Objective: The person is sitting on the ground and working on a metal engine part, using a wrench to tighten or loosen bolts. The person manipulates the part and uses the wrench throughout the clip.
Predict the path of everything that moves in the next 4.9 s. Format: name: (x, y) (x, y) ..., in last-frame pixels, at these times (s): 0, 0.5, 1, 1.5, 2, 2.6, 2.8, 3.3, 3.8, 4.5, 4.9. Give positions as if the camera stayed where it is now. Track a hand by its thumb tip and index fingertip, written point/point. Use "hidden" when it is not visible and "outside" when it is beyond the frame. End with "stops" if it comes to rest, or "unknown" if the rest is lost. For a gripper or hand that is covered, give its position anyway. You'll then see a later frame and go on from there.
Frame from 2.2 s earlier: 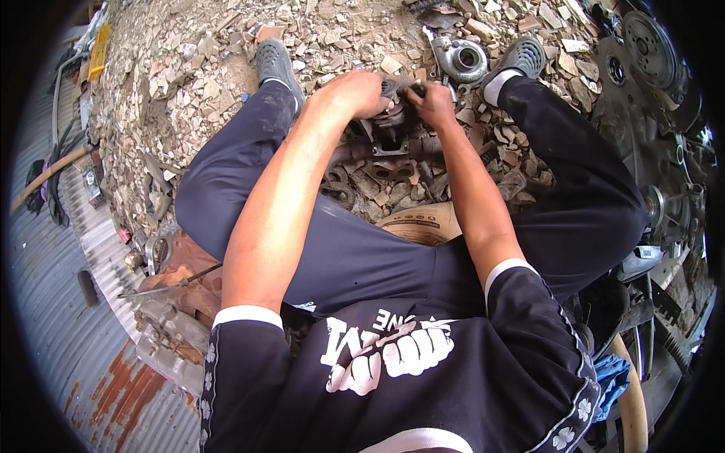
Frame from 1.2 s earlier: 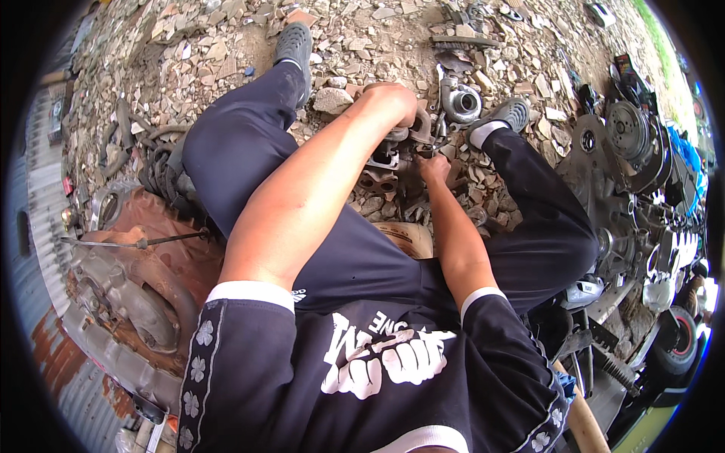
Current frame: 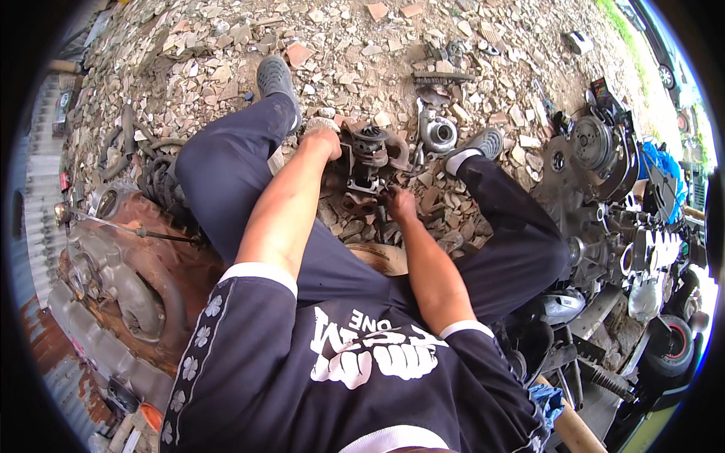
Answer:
rusty turbocharger turbine housing with core: (368, 149) (366, 149) (367, 153) (362, 167) (359, 157) (358, 158) (350, 160) (314, 164) (324, 160) (329, 155) (327, 164)
steel combination wrench: (394, 183) (487, 141) (524, 90) (511, 104) (503, 153) (496, 150) (500, 135) (497, 128) (488, 137) (464, 143) (471, 160)
left hand: (333, 152)/(331, 145) (352, 161)/(339, 141) (352, 161)/(332, 138) (358, 164)/(343, 158) (358, 169)/(339, 157) (353, 171)/(327, 150) (343, 173)/(314, 148) (312, 170)/(285, 159) (325, 157)/(303, 146) (333, 160)/(321, 144) (322, 166)/(316, 156)
right hand: (384, 192)/(389, 186) (476, 143)/(470, 143) (517, 91)/(496, 96) (500, 107)/(489, 115) (501, 152)/(492, 152) (491, 147)/(490, 146) (494, 138)/(494, 136) (492, 133)/(492, 132) (482, 140)/(484, 137) (460, 146)/(465, 140) (466, 165)/(470, 157)

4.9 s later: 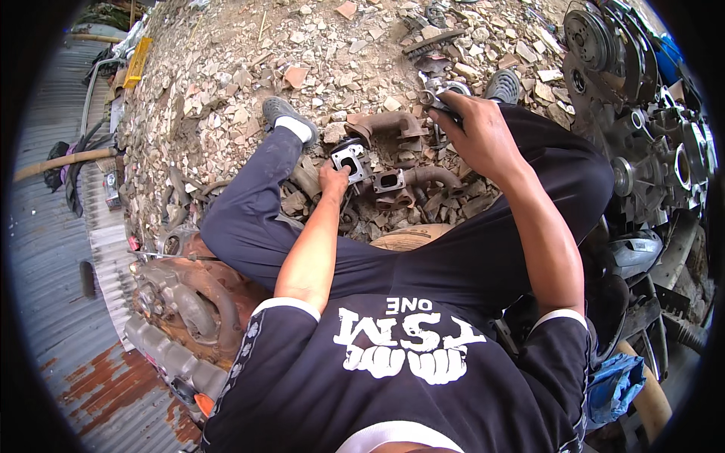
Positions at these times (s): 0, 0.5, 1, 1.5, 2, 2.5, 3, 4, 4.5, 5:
rusty turbocharger turbine housing with core: (350, 164) (345, 172) (333, 161) (335, 166) (384, 184) (389, 177) (392, 173) (403, 167) (387, 164) (397, 173)
steel combination wrench: (442, 105) (455, 100) (465, 96) (464, 93) (473, 97) (465, 110) (463, 109) (423, 154) (417, 150) (432, 166)
left hand: (348, 167)/(341, 160) (337, 175)/(332, 169) (319, 177)/(316, 161) (325, 181)/(321, 163) (372, 189)/(370, 179) (385, 181)/(382, 172) (393, 184)/(379, 162) (384, 161)/(397, 170) (370, 169)/(369, 179) (409, 187)/(372, 189)
right hand: (436, 111)/(443, 103) (454, 109)/(457, 98) (460, 105)/(463, 94) (461, 103)/(466, 94) (470, 103)/(476, 92) (459, 117)/(467, 107) (450, 117)/(458, 108) (412, 160)/(429, 159) (406, 160)/(410, 146) (425, 177)/(427, 164)

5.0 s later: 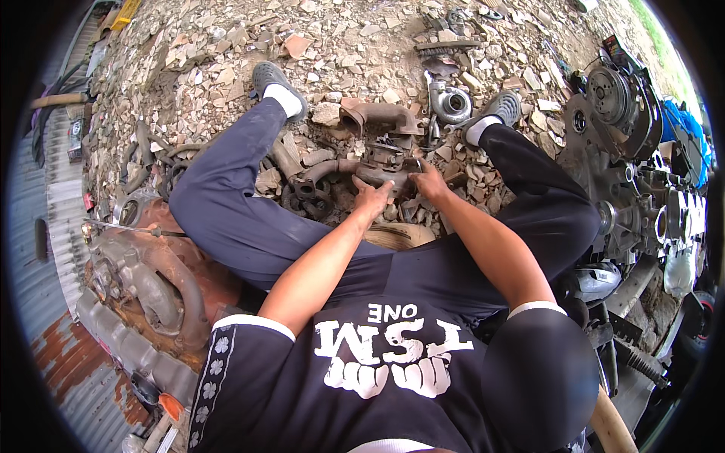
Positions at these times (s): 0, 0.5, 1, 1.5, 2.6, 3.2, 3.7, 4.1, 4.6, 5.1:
steel combination wrench: (418, 166) (417, 163) (416, 167) (421, 166) (412, 172) (409, 177) (410, 176) (426, 149) (424, 154) (406, 173)
left hand: (394, 184)/(353, 179) (394, 169)/(357, 175) (407, 176)/(364, 179) (415, 175)/(393, 179) (376, 175)/(395, 172) (357, 163)/(345, 184) (355, 173)/(349, 184) (359, 176)/(351, 184) (361, 171)/(352, 181) (361, 172)/(359, 177)
right hand: (410, 177)/(413, 164) (409, 168)/(413, 157) (412, 170)/(416, 161) (417, 170)/(419, 163) (411, 178)/(410, 166) (411, 182)/(405, 171) (413, 183)/(411, 177) (429, 146)/(426, 154) (422, 148)/(429, 153) (400, 170)/(407, 167)

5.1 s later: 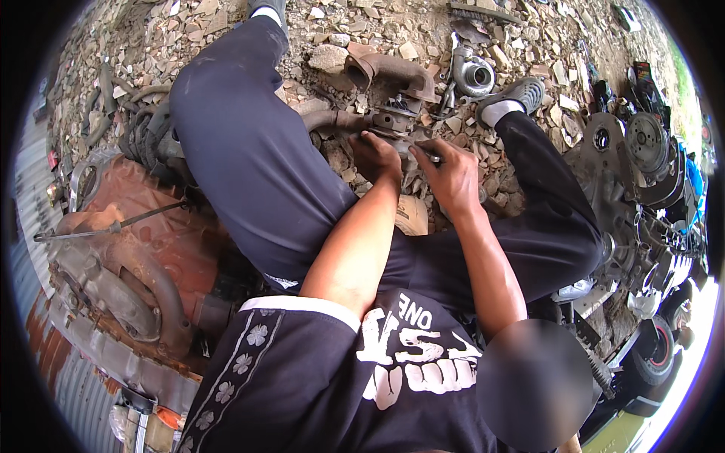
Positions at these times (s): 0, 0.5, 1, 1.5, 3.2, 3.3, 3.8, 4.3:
steel combination wrench: (425, 154) (418, 157) (417, 150) (422, 149) (415, 150) (413, 149) (419, 148) (407, 140)
right hand: (419, 150)/(426, 146) (417, 159)/(422, 150) (417, 152)/(418, 144) (426, 152)/(426, 145) (418, 154)/(424, 165) (420, 156)/(424, 165) (431, 160)/(427, 156) (410, 154)/(415, 157)

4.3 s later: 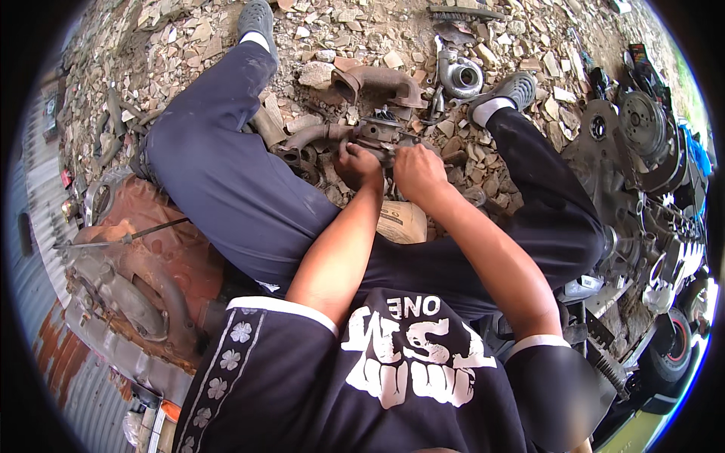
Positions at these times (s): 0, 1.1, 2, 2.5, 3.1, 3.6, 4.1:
rusty turbocharger turbine housing with core: (378, 138) (387, 133) (387, 125) (400, 133) (397, 128) (400, 133) (404, 135)
steel combination wrench: (392, 148) (403, 148) (419, 151) (429, 152) (428, 143) (429, 148) (435, 155)
left hand: (349, 142)/(347, 142) (369, 141)/(363, 134) (406, 122)/(378, 108) (428, 129)/(403, 110) (422, 123)/(397, 103) (422, 133)/(396, 108) (434, 156)/(410, 106)
right hand: (395, 163)/(402, 164) (413, 157)/(415, 161) (427, 156)/(422, 152) (435, 169)/(435, 154) (439, 152)/(438, 157) (437, 157)/(434, 162) (433, 175)/(434, 161)

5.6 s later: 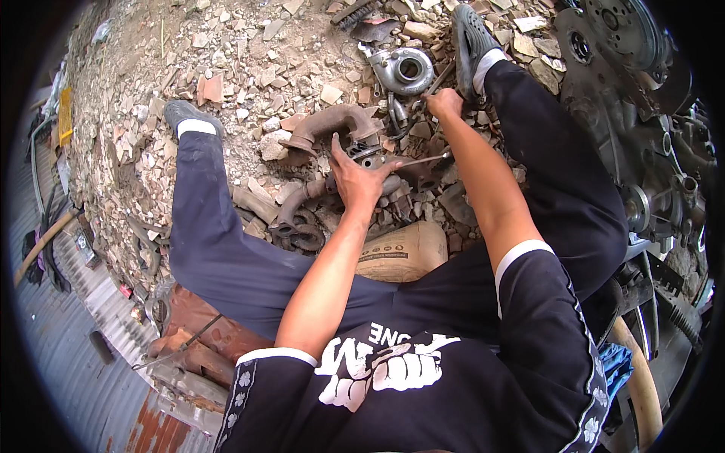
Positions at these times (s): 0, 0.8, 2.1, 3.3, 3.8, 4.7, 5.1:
steel combination wrench: (421, 161) (421, 161) (421, 150) (405, 140) (399, 127) (396, 129) (396, 136)
long steel ring wrench: (439, 79) (441, 192) (463, 144) (435, 126) (446, 114) (426, 110) (428, 141)
left hand: (398, 165)/(332, 136) (403, 158)/(336, 131) (394, 155)/(332, 133) (391, 159)/(335, 137) (405, 169)/(355, 135) (383, 146)/(364, 136) (377, 146)/(366, 138)
right hand: (420, 95)/(439, 102) (459, 177)/(465, 183) (447, 144)/(451, 145) (427, 138)/(437, 143) (437, 124)/(445, 114) (430, 117)/(430, 117) (422, 129)/(430, 113)

